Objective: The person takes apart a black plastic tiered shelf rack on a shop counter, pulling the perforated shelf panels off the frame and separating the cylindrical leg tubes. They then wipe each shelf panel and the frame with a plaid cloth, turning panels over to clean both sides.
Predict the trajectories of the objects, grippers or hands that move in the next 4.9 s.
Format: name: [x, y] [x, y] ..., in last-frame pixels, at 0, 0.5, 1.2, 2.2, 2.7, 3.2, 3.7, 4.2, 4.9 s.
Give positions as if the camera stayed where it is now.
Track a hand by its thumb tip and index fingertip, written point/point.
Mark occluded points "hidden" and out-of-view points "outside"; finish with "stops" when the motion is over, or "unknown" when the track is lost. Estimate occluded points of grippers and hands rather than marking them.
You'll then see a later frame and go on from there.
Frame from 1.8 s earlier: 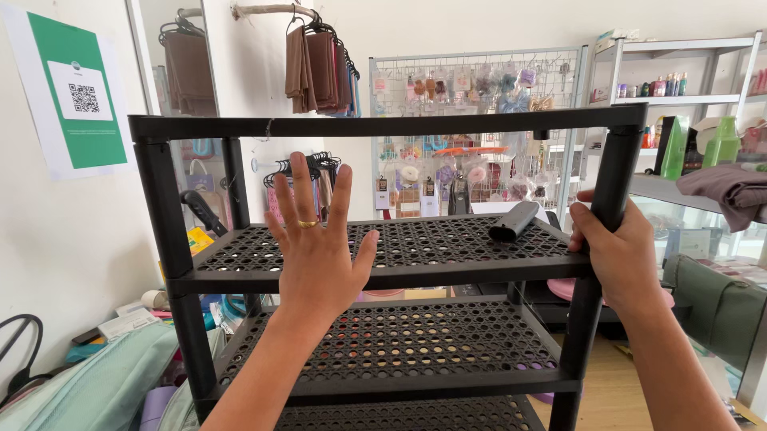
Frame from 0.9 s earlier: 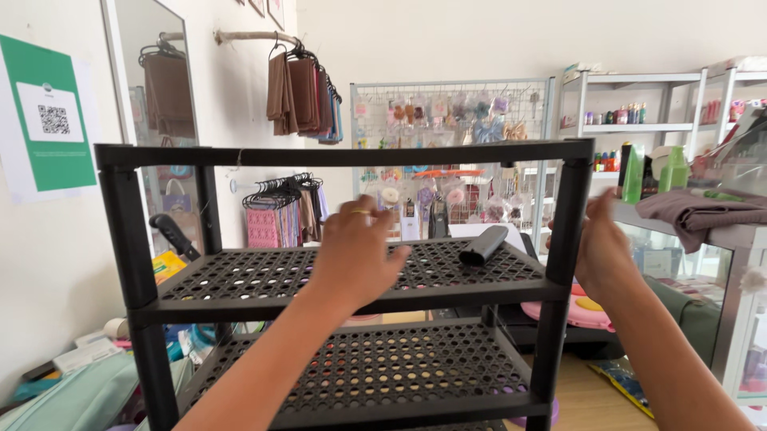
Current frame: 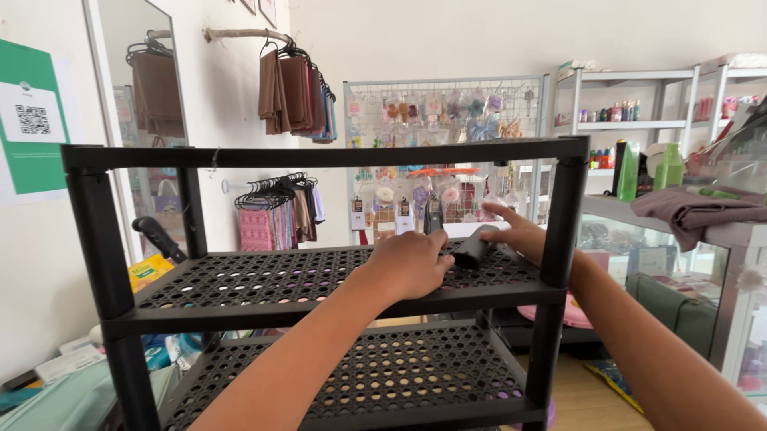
black plastic leg tube: [476, 245] [488, 240] [619, 367] outside stops
black plastic leg tube: [562, 223] [562, 223] [562, 223] [562, 223] [562, 223] [577, 219] [590, 219] [585, 206] [616, 224]
left hand: [449, 262]/[436, 250] [455, 246]/[442, 249] [591, 286]/[581, 285] [536, 283]/[523, 271] [470, 235]/[460, 221] [545, 270]/[511, 256] [560, 281]/[542, 257] [553, 268]/[529, 253] [524, 128]/[529, 160]
right hand: [482, 233]/[481, 208] [510, 224]/[512, 232] [622, 364]/[647, 375] [565, 396]/[577, 379] [613, 225]/[615, 226] [571, 209]/[548, 224] [584, 209]/[551, 232] [594, 188]/[560, 214] [604, 208]/[570, 229]

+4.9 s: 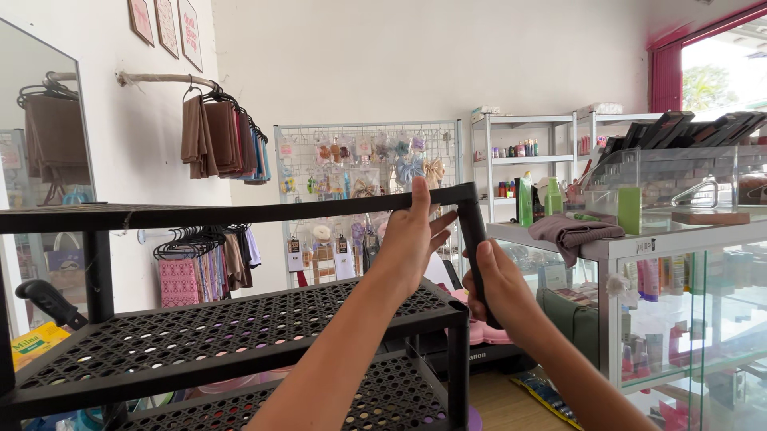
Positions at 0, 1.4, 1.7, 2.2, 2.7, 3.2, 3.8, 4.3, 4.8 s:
black perforated shelf panel: [240, 213] [276, 216] [237, 215] [283, 207] [314, 218] [307, 219] [312, 179] [377, 191] [455, 203]
black plastic leg tube: [479, 257] outside stops
black plastic leg tube: outside outside outside outside outside [17, 301] [37, 274] [159, 276] [348, 311]
left hand: [417, 180]/[431, 203] [414, 195]/[429, 204] [408, 194]/[423, 219] [353, 199]/[368, 217] [19, 289]/outside [30, 318]/[51, 337] [59, 280]/[86, 286] [174, 254]/[182, 246] [267, 191]/[336, 214]
right hand: [486, 242]/[466, 260] outside/[506, 400] [478, 277]/[483, 276] [429, 174]/[393, 200] [325, 185]/[316, 200] [265, 184]/[264, 200] [281, 159]/[284, 168] [387, 171]/[390, 181] [499, 184]/[480, 198]

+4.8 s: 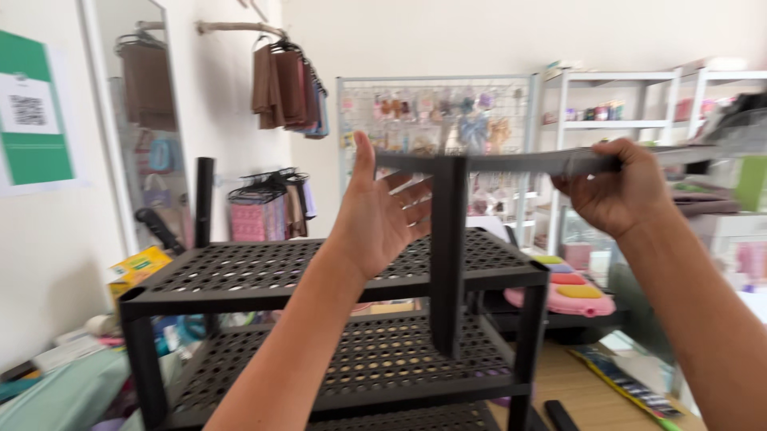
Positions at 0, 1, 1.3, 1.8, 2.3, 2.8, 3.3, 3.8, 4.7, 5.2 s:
black perforated shelf panel: [551, 162] [659, 182] [669, 186] [675, 192] [669, 217] [662, 214] [635, 161] [743, 299] outside outside
black plastic leg tube: [447, 263] [758, 295] outside [744, 368] outside outside stops
left hand: [358, 138]/[418, 168] [575, 215]/[575, 221] [580, 222]/[586, 228] [594, 224]/[599, 220] [608, 240]/[608, 244] [603, 236]/[599, 237] [589, 198]/[586, 204] outside [626, 364]/[612, 385] [649, 367]/[625, 363]
right hand: [597, 144]/[569, 159] [706, 261]/[623, 275] [717, 264]/[633, 273] [657, 356]/[646, 311] [594, 421]/[608, 384] [649, 322]/[641, 319] [765, 176]/[702, 176] outside outside outside

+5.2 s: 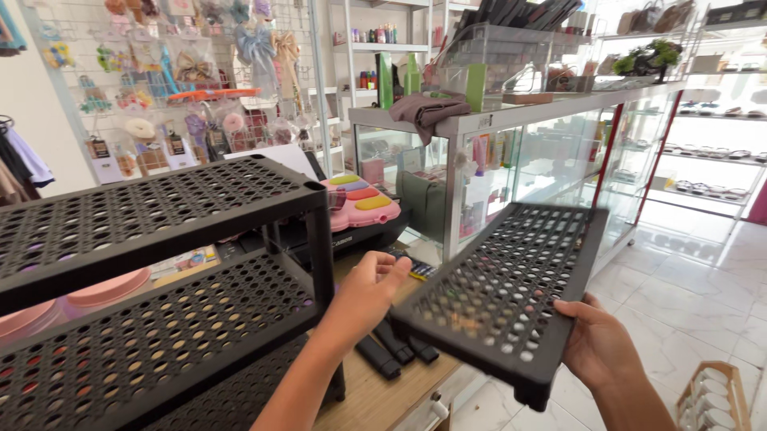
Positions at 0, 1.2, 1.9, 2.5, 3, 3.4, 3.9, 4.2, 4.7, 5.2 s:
black perforated shelf panel: [515, 281] [497, 270] [451, 304] [449, 313] stops
left hand: [406, 263]/[394, 265] [419, 250]/[417, 251] [407, 280]/[397, 274] [407, 299]/[395, 282] [400, 262]/[384, 219] [130, 109]/[123, 82] outside outside outside outside
right hand: [559, 302]/[557, 286] [492, 319]/[520, 293] [431, 339]/[455, 325] [430, 350]/[443, 354] [447, 286]/[471, 265] [358, 157]/[364, 135] outside outside outside outside

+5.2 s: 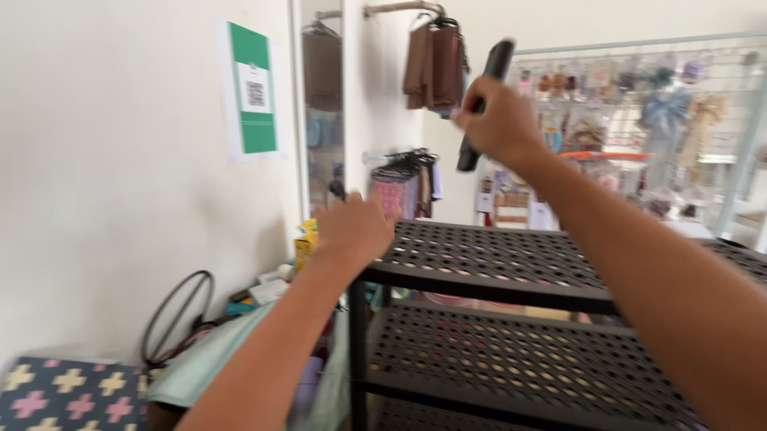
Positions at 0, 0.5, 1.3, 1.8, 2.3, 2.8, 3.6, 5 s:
black plastic leg tube: [485, 105] outside outside outside outside outside outside hidden
left hand: [398, 208]/[375, 199] outside outside outside outside outside outside [750, 383]/[717, 363]
right hand: [456, 116]/[470, 111] outside outside outside outside outside outside outside

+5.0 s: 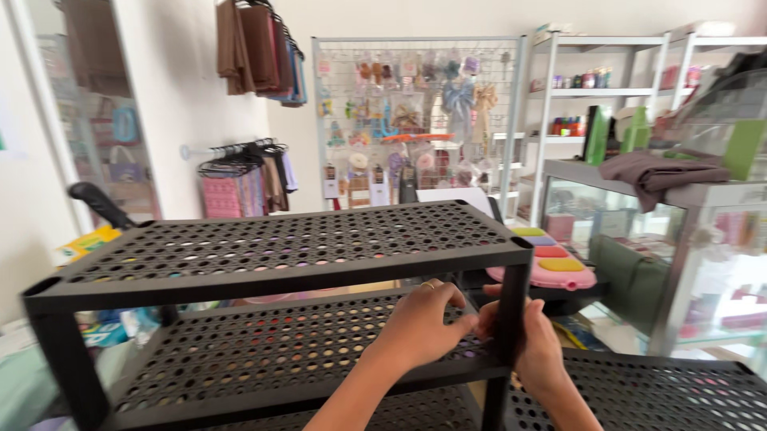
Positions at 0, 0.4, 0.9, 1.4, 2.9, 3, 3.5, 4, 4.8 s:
black perforated shelf panel: [294, 243] [294, 243] [288, 239] [280, 235] [319, 230] [313, 231] [301, 227] [315, 226] [318, 233]
black plastic leg tube: [511, 311] [517, 306] [519, 297] [514, 291] hidden hidden hidden hidden hidden
black plastic leg tube: [464, 269] [464, 269] hidden hidden hidden hidden [469, 246] [503, 270] [510, 326]
left hand: [468, 321]/[453, 310] [488, 352]/[466, 328] [504, 239]/[508, 252] [496, 220]/[508, 253] [490, 236]/[492, 227] [483, 231]/[487, 225] [472, 205]/[473, 216] [475, 219]/[476, 205] [479, 229]/[479, 222]
right hand: [536, 298]/[491, 291] [540, 292]/[501, 286] [543, 285]/[503, 285] [525, 282]/[499, 285] [514, 298]/[519, 296] [492, 273]/[489, 265] [467, 248]/[463, 258] [513, 298]/[511, 288] [534, 323]/[533, 310]

